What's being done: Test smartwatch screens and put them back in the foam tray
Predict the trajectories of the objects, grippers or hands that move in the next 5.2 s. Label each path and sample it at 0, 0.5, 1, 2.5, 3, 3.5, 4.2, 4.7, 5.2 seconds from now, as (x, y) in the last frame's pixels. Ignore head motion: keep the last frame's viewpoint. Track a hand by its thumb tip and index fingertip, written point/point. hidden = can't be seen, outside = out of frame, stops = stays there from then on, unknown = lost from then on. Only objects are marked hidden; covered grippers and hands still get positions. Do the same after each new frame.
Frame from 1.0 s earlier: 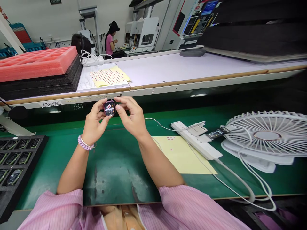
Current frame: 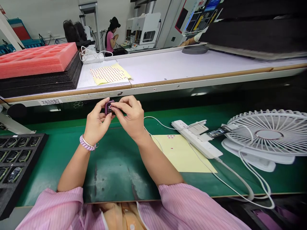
purple smartwatch: (109, 107) (110, 109) (109, 110) (113, 113) (115, 114) (108, 106) stops
left hand: (112, 114)/(109, 99) (110, 116)/(113, 101) (111, 115)/(110, 100) (115, 120)/(116, 105) (117, 120)/(116, 104) (113, 114)/(105, 95) (111, 115)/(106, 95) (113, 115)/(107, 96) (113, 115)/(107, 96)
right hand: (113, 105)/(110, 106) (114, 108)/(112, 109) (115, 107)/(114, 107) (117, 108)/(118, 111) (117, 104)/(117, 105) (114, 110)/(109, 107) (113, 115)/(106, 110) (115, 114)/(108, 108) (113, 113)/(110, 107)

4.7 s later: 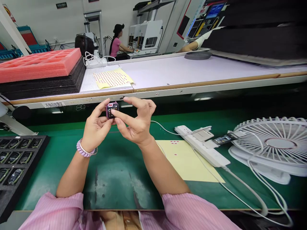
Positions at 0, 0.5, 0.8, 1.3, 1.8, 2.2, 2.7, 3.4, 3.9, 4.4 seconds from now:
right hand: (117, 118)/(110, 111) (116, 117)/(112, 111) (117, 120)/(112, 114) (111, 121)/(109, 115) (113, 122)/(107, 116) (114, 120)/(110, 113) (118, 120)/(112, 113) (117, 122)/(109, 117) (115, 122)/(110, 116) (115, 121)/(112, 115)

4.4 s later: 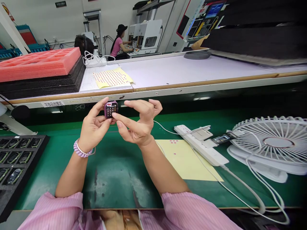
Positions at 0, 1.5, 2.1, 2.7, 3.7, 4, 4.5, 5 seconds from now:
right hand: (114, 121)/(111, 114) (115, 126)/(107, 119) (126, 118)/(117, 109) (125, 116)/(115, 108) (116, 109)/(115, 106) (116, 112)/(115, 105) stops

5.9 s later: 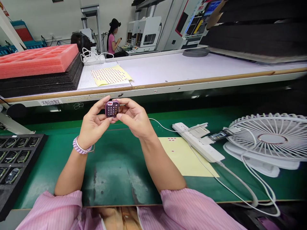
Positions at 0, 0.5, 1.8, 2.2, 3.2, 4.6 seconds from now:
purple smartwatch: (112, 109) (112, 108) (115, 111) (114, 111) (110, 108) (113, 116)
left hand: (116, 119)/(110, 97) (115, 118)/(110, 97) (116, 119)/(114, 99) (118, 118)/(113, 99) (117, 117)/(108, 97) (119, 125)/(112, 107)
right hand: (114, 115)/(113, 102) (112, 117)/(113, 102) (119, 104)/(114, 105) (116, 105)/(114, 104) (116, 107)/(111, 102) (120, 116)/(107, 111)

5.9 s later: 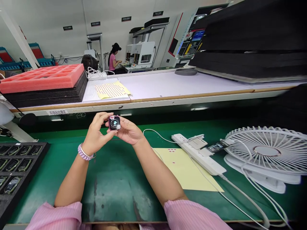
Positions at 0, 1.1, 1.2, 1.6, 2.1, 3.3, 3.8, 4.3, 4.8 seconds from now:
purple smartwatch: (115, 123) (82, 88) (69, 72) (63, 63) hidden hidden hidden hidden hidden
pale-rimmed black smartwatch: hidden hidden hidden hidden hidden (109, 126) (115, 124) stops
left hand: (114, 129)/(114, 115) (88, 120)/(68, 100) (65, 120)/(46, 102) (14, 122)/(12, 114) (28, 120)/(24, 110) (110, 132)/(110, 115) (120, 133)/(117, 114) stops
right hand: (118, 122)/(109, 118) (79, 84)/(77, 78) (70, 69)/(66, 65) (64, 76)/(65, 75) (48, 82)/(53, 84) (105, 125)/(110, 118) (123, 124)/(116, 119) (122, 124)/(116, 117) (122, 124)/(114, 116)

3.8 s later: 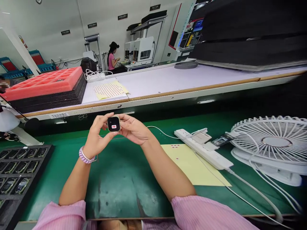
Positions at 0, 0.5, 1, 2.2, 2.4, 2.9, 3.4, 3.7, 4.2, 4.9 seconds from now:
left hand: (119, 132)/(114, 114) (118, 131)/(114, 113) (117, 131)/(114, 114) (118, 131)/(113, 112) (118, 131)/(113, 112) (117, 131)/(113, 112) (113, 128)/(109, 111) (113, 129)/(111, 112) (113, 131)/(115, 113) (119, 133)/(115, 114)
right hand: (120, 123)/(114, 118) (119, 123)/(114, 116) (119, 123)/(113, 116) (119, 123)/(114, 116) (119, 123)/(114, 115) (120, 122)/(112, 115) (118, 122)/(115, 120) (116, 122)/(113, 123) (116, 123)/(117, 126) (119, 125)/(119, 128)

